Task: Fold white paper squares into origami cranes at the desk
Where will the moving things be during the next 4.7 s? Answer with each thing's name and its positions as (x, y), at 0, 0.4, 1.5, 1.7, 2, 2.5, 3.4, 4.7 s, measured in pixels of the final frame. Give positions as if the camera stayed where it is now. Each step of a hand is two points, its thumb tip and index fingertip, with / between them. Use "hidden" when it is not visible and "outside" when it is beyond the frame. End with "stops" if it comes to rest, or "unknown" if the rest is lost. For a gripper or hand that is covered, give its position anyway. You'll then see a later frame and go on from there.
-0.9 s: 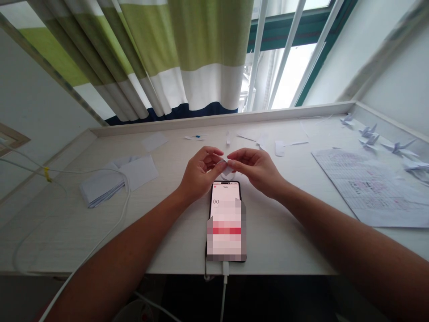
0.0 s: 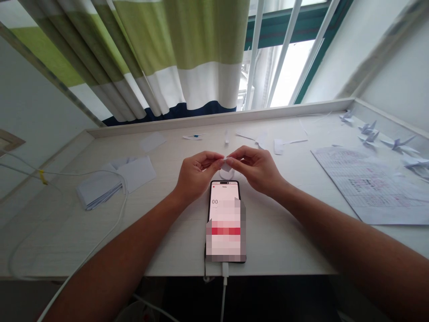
left hand: (228, 162)/(225, 159) (227, 162)/(225, 159) (231, 165)/(233, 166) (232, 166)/(230, 168) (230, 168)/(229, 169) (229, 168)/(229, 167) (231, 169)/(230, 168) (221, 159)/(221, 164)

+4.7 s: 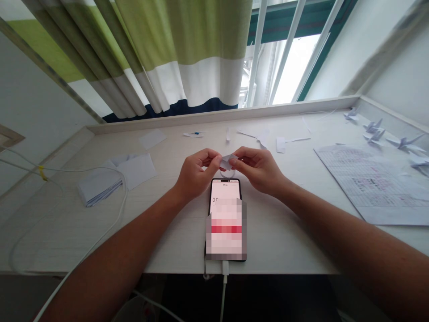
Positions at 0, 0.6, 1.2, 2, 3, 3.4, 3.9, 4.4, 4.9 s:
left hand: (222, 157)/(222, 162) (230, 162)/(225, 163) (229, 163)/(228, 163) (229, 167)/(229, 158) (225, 159)/(229, 147) (228, 160)/(231, 144) (228, 156)/(229, 145) (230, 160)/(230, 145) (231, 159)/(227, 147)
right hand: (227, 161)/(227, 165) (227, 163)/(228, 169) (230, 160)/(231, 168) (230, 157)/(232, 164) (228, 162)/(224, 153) (230, 155)/(226, 152) (230, 160)/(226, 155) (231, 156)/(228, 154) (225, 164)/(225, 165)

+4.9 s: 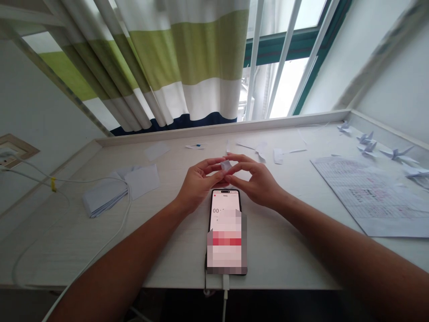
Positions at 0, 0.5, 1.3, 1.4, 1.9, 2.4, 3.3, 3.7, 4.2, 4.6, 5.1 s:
small folded white paper: (227, 167) (228, 167) (228, 178) (228, 178) (226, 175) (226, 178) (226, 175) stops
left hand: (230, 171)/(226, 160) (232, 174)/(229, 160) (228, 178)/(229, 178) (230, 177)/(227, 178) (229, 177)/(228, 179) (225, 175)/(229, 175) (225, 173)/(225, 173) (225, 173)/(227, 170) stops
right hand: (224, 176)/(224, 177) (225, 175)/(229, 178) (231, 169)/(233, 172) (229, 170)/(231, 171) (226, 173)/(227, 176) (227, 174)/(226, 177) (223, 173)/(223, 176) (227, 173)/(223, 176) (225, 174)/(221, 175) (225, 171)/(226, 175) (229, 171)/(230, 177)

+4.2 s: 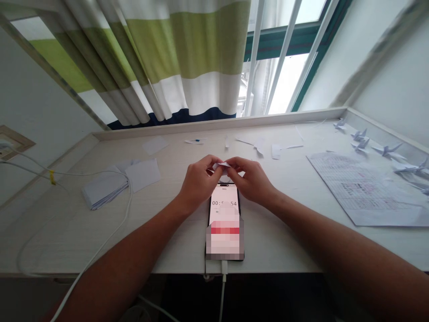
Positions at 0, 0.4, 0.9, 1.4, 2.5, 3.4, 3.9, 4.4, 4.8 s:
right hand: (225, 168)/(221, 169) (225, 165)/(225, 170) (228, 165)/(230, 171) (230, 163)/(231, 170) (232, 166)/(234, 170) (235, 165)/(237, 171) (232, 167)/(234, 172) (231, 166)/(232, 166) (230, 173)/(222, 166)

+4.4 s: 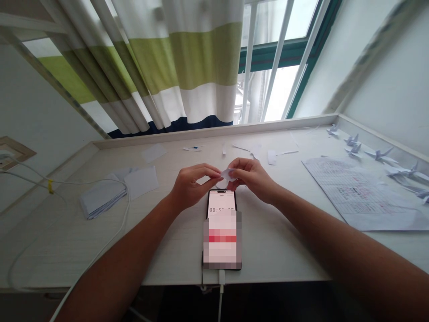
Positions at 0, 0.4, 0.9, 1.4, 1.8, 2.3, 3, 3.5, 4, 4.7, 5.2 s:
small folded white paper: (227, 175) (227, 170) (227, 170) (229, 166) (229, 167) (229, 168) (221, 165) (223, 166) (224, 172) (227, 180) (224, 184)
left hand: (223, 181)/(223, 179) (220, 175)/(219, 173) (222, 175)/(218, 172) (221, 176)/(220, 161) (215, 176)/(223, 166) (216, 175)/(225, 171) (217, 172)/(217, 162) (222, 171)/(223, 170) (224, 172)/(222, 170) (228, 178)/(229, 177) (229, 178)/(229, 181)
right hand: (227, 173)/(229, 173) (227, 180)/(218, 173) (228, 173)/(223, 171) (227, 171)/(226, 168) (224, 174)/(226, 172) (225, 174)/(223, 173) (227, 171)/(221, 169) (227, 176)/(220, 171) (221, 171)/(222, 169) (225, 170)/(221, 167) (221, 175)/(221, 175)

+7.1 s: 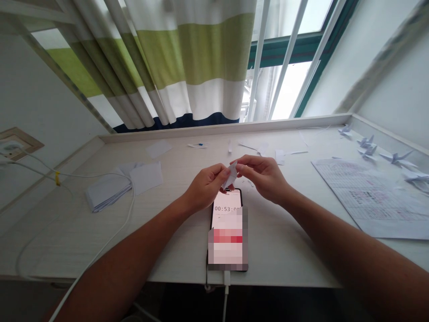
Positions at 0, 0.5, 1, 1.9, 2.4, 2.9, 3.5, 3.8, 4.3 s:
left hand: (232, 169)/(234, 180) (236, 172)/(234, 184) (231, 170)/(231, 169) (227, 168)/(228, 171) (227, 170)/(228, 173) (227, 172)/(229, 167) (225, 173)/(227, 171) stops
right hand: (234, 167)/(229, 169) (231, 170)/(229, 171) (231, 173)/(229, 175) (228, 170)/(227, 176) (225, 173)/(227, 178) (231, 174)/(228, 175) (232, 172)/(229, 175) (232, 173)/(228, 178) (231, 169)/(230, 167)

